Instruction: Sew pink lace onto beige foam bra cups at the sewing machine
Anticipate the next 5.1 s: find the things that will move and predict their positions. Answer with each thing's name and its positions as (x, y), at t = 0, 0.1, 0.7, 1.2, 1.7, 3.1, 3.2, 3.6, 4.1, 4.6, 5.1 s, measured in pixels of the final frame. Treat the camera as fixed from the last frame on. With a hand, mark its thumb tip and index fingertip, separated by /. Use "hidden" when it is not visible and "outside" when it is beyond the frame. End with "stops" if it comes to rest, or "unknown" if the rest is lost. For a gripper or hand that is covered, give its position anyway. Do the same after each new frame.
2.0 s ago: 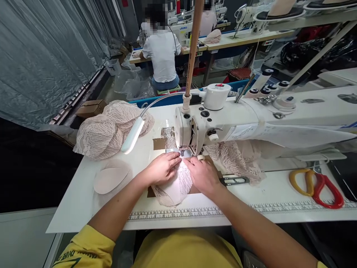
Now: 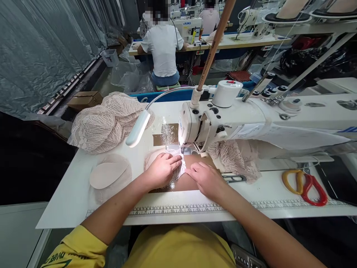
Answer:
beige foam bra cup with pink lace: (165, 165) (164, 163) (163, 150) (162, 146) (165, 157) (170, 163) (170, 163) (168, 156) (167, 152) stops
left hand: (173, 169)/(183, 163) (174, 167)/(182, 160) (175, 161)/(183, 158) (173, 156)/(181, 152) (172, 157)/(173, 155) (175, 163)/(183, 157) (176, 163)/(183, 157) (178, 162)/(183, 158) (180, 159)/(183, 155) (180, 164)/(183, 157) (179, 163)/(183, 159)
right hand: (198, 175)/(187, 174) (195, 171)/(187, 172) (194, 163)/(184, 160) (193, 162)/(183, 157) (192, 160)/(184, 156) (192, 162)/(183, 156) (192, 162)/(183, 156) (191, 162)/(183, 156) (193, 162)/(183, 157) (193, 161)/(184, 155) (191, 163)/(182, 158)

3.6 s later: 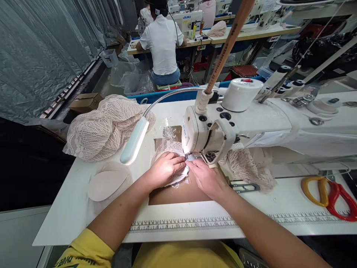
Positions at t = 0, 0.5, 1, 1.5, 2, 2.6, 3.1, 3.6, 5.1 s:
beige foam bra cup with pink lace: (171, 163) (169, 158) (169, 157) (169, 156) (167, 156) (165, 159) stops
left hand: (182, 170)/(187, 165) (184, 167)/(187, 162) (184, 173)/(187, 164) (183, 171)/(187, 167) (185, 171)/(189, 163) (184, 173)/(187, 169) (182, 169)/(177, 172) (182, 171)/(185, 170) (185, 178)/(189, 173)
right hand: (197, 169)/(187, 162) (199, 170)/(187, 164) (198, 168)/(189, 161) (196, 170)/(187, 164) (195, 168)/(187, 161) (198, 171)/(187, 164) (199, 170)/(189, 165) (196, 172)/(187, 170) (197, 168)/(188, 162)

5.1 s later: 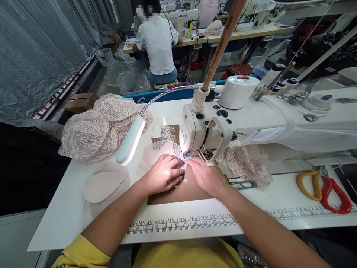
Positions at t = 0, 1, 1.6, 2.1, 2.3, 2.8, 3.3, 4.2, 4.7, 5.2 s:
beige foam bra cup with pink lace: (162, 159) (162, 147) (146, 149) stops
beige foam bra cup with pink lace: (107, 187) (107, 187) (96, 190) (157, 222) (181, 205) (182, 198) (178, 190) (173, 182) (169, 175) (169, 175)
left hand: (183, 177)/(187, 172) (173, 159)/(178, 154) (137, 159)/(133, 155) (150, 204)/(153, 189) (174, 181)/(176, 173) (186, 178)/(187, 175) (185, 175)/(186, 162) (184, 176)/(186, 170) (177, 167)/(182, 163) (178, 172)/(189, 167)
right hand: (195, 166)/(186, 161) (193, 168)/(184, 164) (192, 170)/(185, 165) (194, 170)/(187, 167) (193, 180)/(189, 181) (191, 176)/(187, 175) (190, 172)/(186, 164) (198, 168)/(187, 168) (195, 168)/(185, 164) (196, 165)/(187, 162)

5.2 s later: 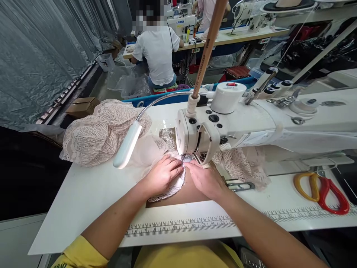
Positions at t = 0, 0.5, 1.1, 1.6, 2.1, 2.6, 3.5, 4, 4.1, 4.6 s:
beige foam bra cup with pink lace: (167, 177) (167, 175) (168, 167) (167, 163) (166, 162) (167, 164) (166, 164) (166, 163) (166, 163) (166, 158)
left hand: (176, 175)/(186, 169) (178, 173)/(186, 166) (177, 168)/(183, 162) (178, 177)/(182, 166) (178, 175)/(184, 168) (182, 177)/(185, 166) stops
right hand: (193, 168)/(185, 164) (191, 168)/(183, 164) (192, 169)/(182, 164) (193, 168)/(183, 163) (193, 170)/(183, 166) (193, 168)/(186, 164) (192, 171)/(185, 169) (193, 178)/(184, 176) stops

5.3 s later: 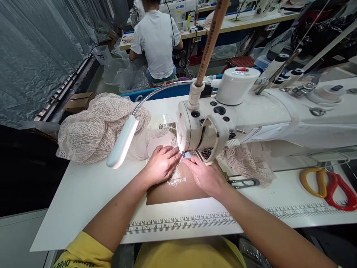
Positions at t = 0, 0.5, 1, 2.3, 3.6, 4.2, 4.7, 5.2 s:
beige foam bra cup with pink lace: (163, 147) (163, 153) (164, 167) (162, 161) (153, 154) (147, 156) (139, 157) (138, 155)
black metal thread snips: (244, 182) (244, 182) (244, 182) (244, 182) (244, 182) (231, 184) (230, 188) (248, 202)
left hand: (177, 163)/(183, 156) (178, 167)/(178, 158) (181, 173)/(184, 166) (181, 168)/(185, 160) (171, 158)/(172, 149) (166, 155)/(166, 150) (157, 153)/(155, 151) (154, 151)/(150, 148)
right hand: (195, 167)/(183, 160) (195, 165)/(185, 159) (196, 164)/(189, 160) (194, 173)/(186, 170) (192, 169)/(185, 167) (238, 186)/(230, 182) (235, 188)/(230, 189) (246, 204)/(239, 198)

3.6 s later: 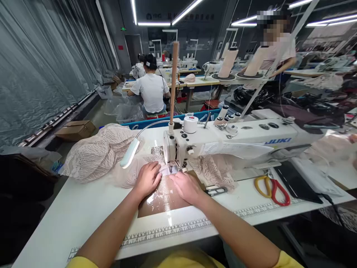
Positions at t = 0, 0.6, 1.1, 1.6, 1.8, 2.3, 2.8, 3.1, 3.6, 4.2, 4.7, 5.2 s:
beige foam bra cup with pink lace: (146, 170) (142, 171) (135, 172) (134, 170) (135, 169) (134, 167) (147, 183) (156, 205) (156, 207) (161, 204) (161, 208) (160, 208)
black metal thread snips: (216, 191) (207, 192) (206, 195) (216, 201) (215, 202) (208, 204) (209, 199) (202, 191) (172, 179) (172, 184) stops
left hand: (161, 173)/(162, 166) (157, 170)/(157, 167) (149, 169)/(148, 168) (147, 167)/(144, 165) (145, 166)/(143, 170) (145, 167)/(142, 169) (144, 202)/(149, 194) (156, 191)/(159, 178) (161, 188)/(165, 185) (161, 184)/(159, 187) (158, 187)/(159, 173) (164, 188)/(163, 189)
right hand: (177, 181)/(172, 180) (212, 193)/(206, 190) (211, 196)/(207, 197) (217, 205)/(212, 200) (216, 205)/(213, 199) (212, 206)/(208, 202) (211, 202)/(204, 196) (197, 191)/(201, 199) (168, 185)/(171, 186) (170, 188)/(170, 191) (168, 186)/(170, 190) (169, 183)/(166, 184)

